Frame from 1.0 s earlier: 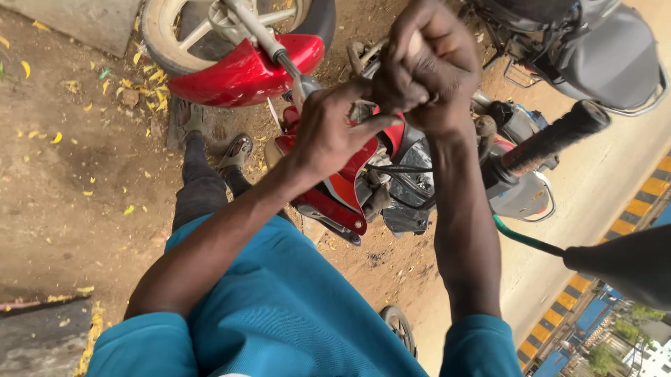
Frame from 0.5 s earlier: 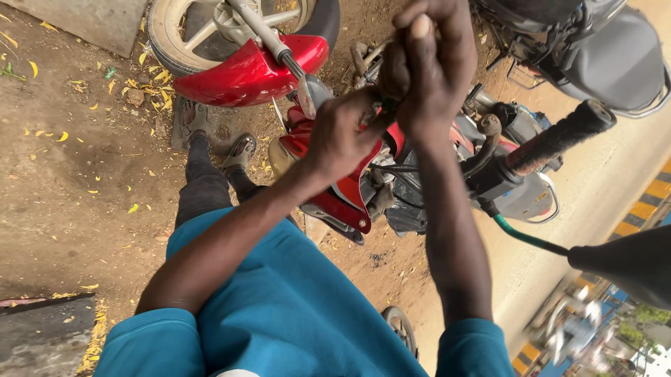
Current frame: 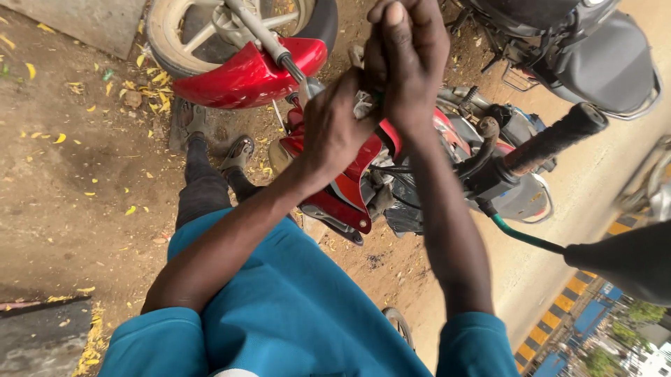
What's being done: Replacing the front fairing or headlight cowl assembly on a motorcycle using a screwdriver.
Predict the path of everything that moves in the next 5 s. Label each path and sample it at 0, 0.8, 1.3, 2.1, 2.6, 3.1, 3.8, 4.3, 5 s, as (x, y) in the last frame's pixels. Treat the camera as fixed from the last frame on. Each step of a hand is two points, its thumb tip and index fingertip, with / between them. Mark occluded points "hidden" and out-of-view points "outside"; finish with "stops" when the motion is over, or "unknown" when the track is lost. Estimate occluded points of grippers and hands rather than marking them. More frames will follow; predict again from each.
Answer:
green-handled screwdriver: (375, 102) (375, 96) (369, 90) (383, 103) (397, 95) (398, 81) (382, 83) (388, 91) (380, 94)
left hand: (378, 100)/(367, 78) (386, 92)/(385, 81) (372, 93)/(371, 70) (394, 98)/(401, 87) (397, 83)/(401, 72) (389, 90)/(388, 79) (390, 86)/(391, 74) (390, 79)/(392, 69) (378, 90)/(376, 76)
right hand: (400, 10)/(382, 22) (390, 14)/(389, 27) (380, 13)/(377, 13) (406, 47)/(386, 34) (406, 55)/(397, 52) (395, 23)/(372, 13) (376, 41)/(369, 30) (394, 33)/(381, 34) outside/(385, 5)

